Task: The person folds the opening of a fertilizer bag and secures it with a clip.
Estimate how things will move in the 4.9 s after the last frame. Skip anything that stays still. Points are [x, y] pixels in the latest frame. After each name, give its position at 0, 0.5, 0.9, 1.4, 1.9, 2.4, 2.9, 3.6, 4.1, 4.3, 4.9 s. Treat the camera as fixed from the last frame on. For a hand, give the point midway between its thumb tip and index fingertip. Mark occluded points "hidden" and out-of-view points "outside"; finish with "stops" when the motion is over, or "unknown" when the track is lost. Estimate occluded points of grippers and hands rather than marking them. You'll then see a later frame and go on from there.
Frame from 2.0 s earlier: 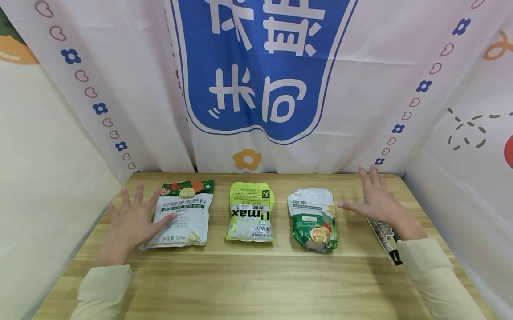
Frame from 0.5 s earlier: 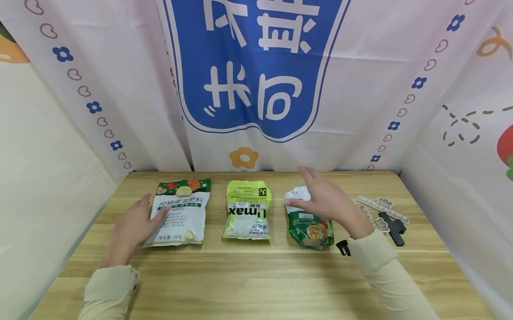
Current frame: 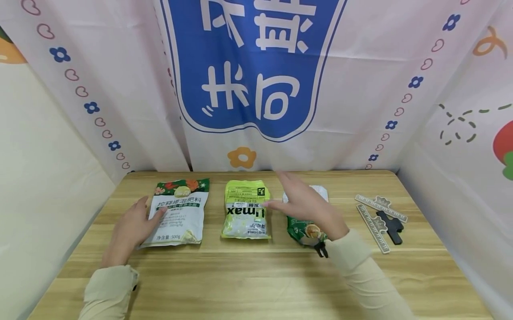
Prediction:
left hand: [149, 202] [147, 203] [145, 203] [144, 201] [144, 201] [144, 205] [150, 211] [152, 219] stops
right hand: [259, 183] [234, 194] [219, 199] [204, 203] [193, 209] [191, 211] [190, 215] [187, 216] stops

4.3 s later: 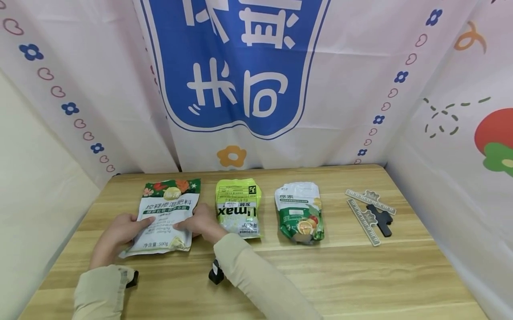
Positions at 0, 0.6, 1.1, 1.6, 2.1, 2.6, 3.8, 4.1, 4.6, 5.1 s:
white fertilizer bag with green floral top: [164, 218] [164, 218] [163, 217] [169, 213] [178, 213] [195, 215] [238, 221] [243, 224] [248, 229] [249, 231]
left hand: [142, 224] [141, 224] [141, 220] [145, 213] [154, 214] [173, 217] [211, 229] [217, 232] [224, 230] [224, 229]
right hand: [178, 219] [177, 221] [174, 222] [181, 219] [189, 220] [208, 220] [253, 233] [259, 237] [256, 224] [258, 228]

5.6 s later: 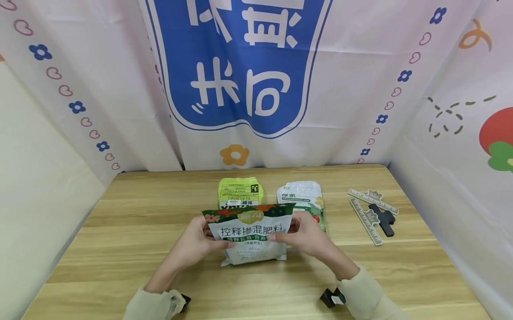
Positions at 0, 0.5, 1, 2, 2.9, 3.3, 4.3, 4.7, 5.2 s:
left hand: [227, 233] [226, 234] [218, 227] [213, 220] [219, 222] [222, 207] [227, 227] stops
right hand: [261, 227] [268, 212] [269, 212] [273, 207] [276, 216] [272, 211] [272, 222] stops

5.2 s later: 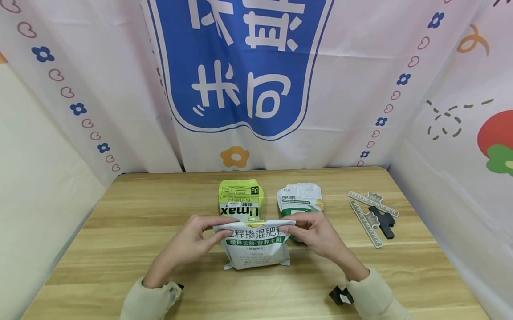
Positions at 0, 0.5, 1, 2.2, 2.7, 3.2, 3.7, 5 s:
left hand: [228, 228] [223, 230] stops
right hand: [273, 226] [274, 226] [278, 229] [328, 208] [353, 202] [361, 211] [361, 216] [351, 211]

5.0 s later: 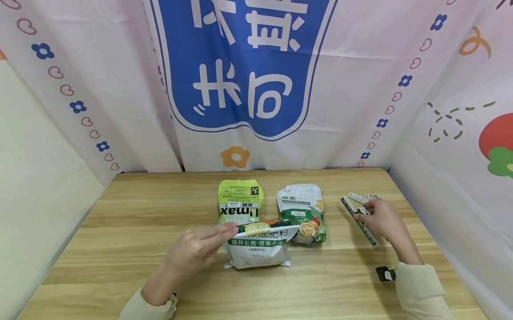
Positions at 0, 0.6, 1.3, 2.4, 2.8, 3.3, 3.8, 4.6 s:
piano-key patterned clip with crown handle: [359, 220] [354, 214] [339, 203] [311, 215] [298, 220] [286, 226] [273, 229] [261, 230]
right hand: [351, 212] [343, 209] [333, 201] [306, 217] [299, 224] [285, 234] [271, 236] [261, 238]

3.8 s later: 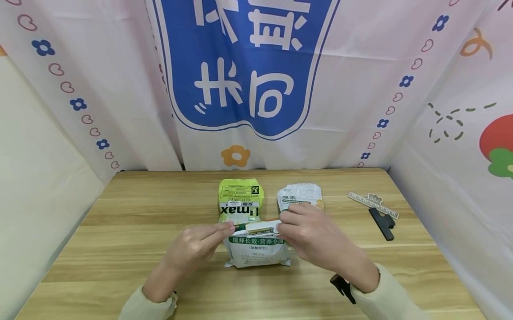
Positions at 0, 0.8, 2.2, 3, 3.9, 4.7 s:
piano-key patterned clip with crown handle: [274, 228] [263, 229] [262, 230] [263, 223] [260, 219] [254, 219]
left hand: [222, 231] [223, 233] [222, 236] [222, 234] [220, 225] [217, 221]
right hand: [273, 236] [262, 237] [262, 230] [273, 235] [271, 234] [266, 243]

